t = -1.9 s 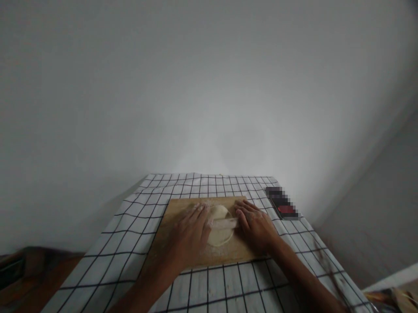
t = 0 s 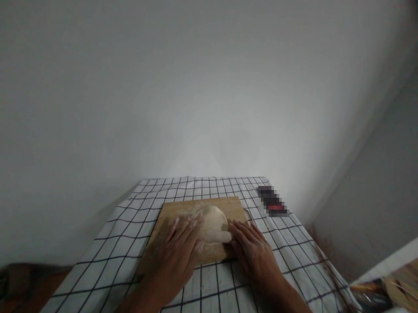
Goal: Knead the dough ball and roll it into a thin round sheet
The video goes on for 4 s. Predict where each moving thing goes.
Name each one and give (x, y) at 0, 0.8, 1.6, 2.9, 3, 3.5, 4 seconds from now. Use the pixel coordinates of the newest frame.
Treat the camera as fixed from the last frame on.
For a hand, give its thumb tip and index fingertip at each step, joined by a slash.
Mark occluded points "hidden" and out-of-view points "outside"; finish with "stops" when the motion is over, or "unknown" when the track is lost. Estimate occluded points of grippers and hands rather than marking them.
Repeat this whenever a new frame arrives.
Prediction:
wooden rolling pin: (214, 236) (212, 216) (207, 233) (204, 233) (206, 229) (210, 228) (203, 243)
left hand: (200, 245)/(208, 223) (199, 206)/(204, 200) (191, 229)/(199, 213) (187, 226)/(196, 208) (200, 212)/(206, 199) (206, 204)/(212, 198) (179, 238)/(188, 216)
right hand: (237, 242)/(228, 227) (226, 203)/(224, 203) (222, 236)/(224, 219) (217, 243)/(222, 222) (219, 240)/(221, 222) (222, 237)/(223, 222) (216, 254)/(221, 231)

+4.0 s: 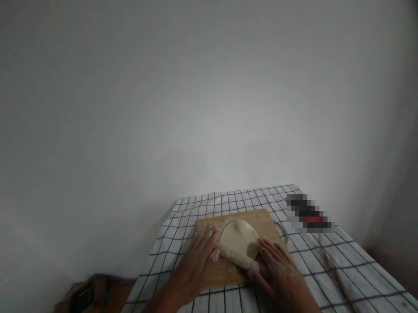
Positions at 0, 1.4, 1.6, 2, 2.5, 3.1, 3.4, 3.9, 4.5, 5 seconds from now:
wooden rolling pin: (238, 259) (248, 239) (247, 228) (249, 239) (246, 244) (246, 236) (244, 258) (245, 230) (249, 241) (246, 242)
left hand: (215, 253)/(220, 231) (238, 244)/(237, 224) (234, 227)/(235, 219) (238, 237)/(235, 219) (236, 248)/(236, 227) (238, 235)/(235, 218) (238, 273)/(235, 242) (235, 228)/(235, 216) (242, 251)/(242, 227) (239, 253)/(242, 230)
right hand: (253, 272)/(255, 247) (262, 228)/(256, 221) (252, 209)/(249, 209) (265, 234)/(256, 225) (263, 247)/(256, 228) (260, 228)/(253, 222) (276, 279)/(260, 255) (255, 215)/(252, 213) (270, 241)/(260, 228) (260, 230)/(254, 221)

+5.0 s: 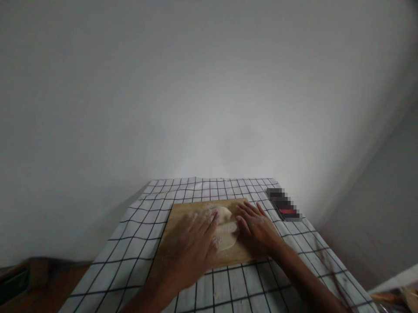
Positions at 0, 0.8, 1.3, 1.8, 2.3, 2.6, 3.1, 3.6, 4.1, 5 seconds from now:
wooden rolling pin: (225, 230) (224, 235) (219, 242) (227, 227) (217, 242) (222, 241) (227, 227) (217, 237) (219, 215) (217, 238)
left hand: (217, 241)/(222, 218) (209, 236)/(216, 216) (202, 250)/(211, 226) (226, 198)/(231, 193) (196, 235)/(205, 216) (199, 230)/(209, 213) (217, 205)/(224, 197) (193, 247)/(205, 225) (200, 216)/(207, 208) (199, 245)/(209, 224)
right hand: (240, 219)/(234, 210) (247, 245)/(236, 227) (244, 256)/(234, 235) (240, 240)/(233, 226) (235, 257)/(232, 238) (239, 252)/(234, 235) (244, 237)/(236, 226) (242, 235)/(237, 222) (228, 200)/(228, 204) (234, 244)/(235, 223)

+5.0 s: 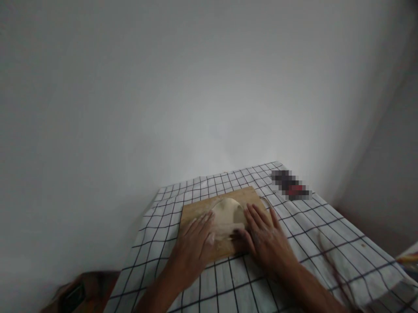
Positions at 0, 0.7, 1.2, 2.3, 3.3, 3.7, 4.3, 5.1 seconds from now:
wooden rolling pin: (226, 230) (227, 224) (225, 219) (231, 226) (230, 238) (256, 178) (234, 174) (233, 172)
left hand: (211, 238)/(216, 218) (215, 226)/(219, 209) (214, 221)/(217, 207) (218, 217)/(224, 204) (200, 249)/(204, 225) (215, 197)/(218, 193) (225, 212)/(229, 202) (225, 220)/(232, 211)
right hand: (243, 232)/(241, 212) (246, 221)/(242, 210) (237, 202)/(235, 198) (253, 233)/(244, 223) (246, 247)/(245, 236) (259, 199)/(262, 202) (238, 187)/(241, 191) (239, 187)/(243, 191)

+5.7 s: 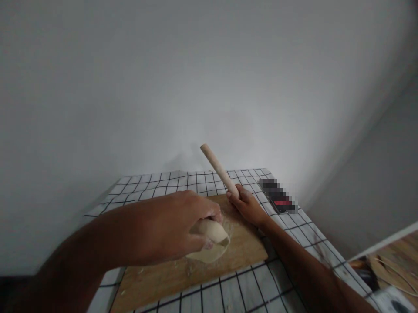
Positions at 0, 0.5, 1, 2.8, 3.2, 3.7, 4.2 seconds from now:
wooden rolling pin: (222, 174) (222, 175) (222, 174) (246, 170) (246, 168) (245, 168) (242, 169)
round dough sheet: (209, 243) (202, 234) (167, 230) hidden (161, 228) (204, 237) (201, 239)
left hand: (205, 240)/(219, 225) (203, 223)/(208, 205) (194, 200)/(201, 194) unknown
right hand: (230, 194)/(231, 199) (229, 194)/(232, 199) (229, 194)/(232, 198) (246, 181)/(243, 188) (246, 180)/(243, 188) (245, 180)/(242, 188) (243, 181)/(241, 188)

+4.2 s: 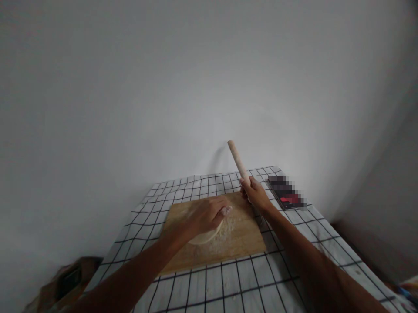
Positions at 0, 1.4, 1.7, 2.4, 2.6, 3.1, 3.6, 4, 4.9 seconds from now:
wooden rolling pin: (241, 168) (240, 169) (240, 170) (240, 169) (239, 169) (243, 168) (223, 215) (223, 217) (223, 231)
round dough sheet: (206, 229) (206, 224) (206, 224) (210, 220) (210, 219) (205, 225) stops
left hand: (229, 206)/(225, 214) (206, 268)/(209, 260) (205, 246)/(210, 234) (218, 224)/(225, 214) (216, 223)/(224, 214) (202, 213)/(208, 200) (193, 213)/(203, 205) (210, 208)/(214, 201) (211, 222)/(214, 204)
right hand: (241, 179)/(242, 185) (241, 181)/(243, 188) (241, 182)/(243, 188) (242, 181)/(243, 187) (241, 181)/(243, 187) (241, 181)/(242, 185) (234, 221)/(245, 216) (229, 215)/(248, 217) (239, 238)/(232, 223)

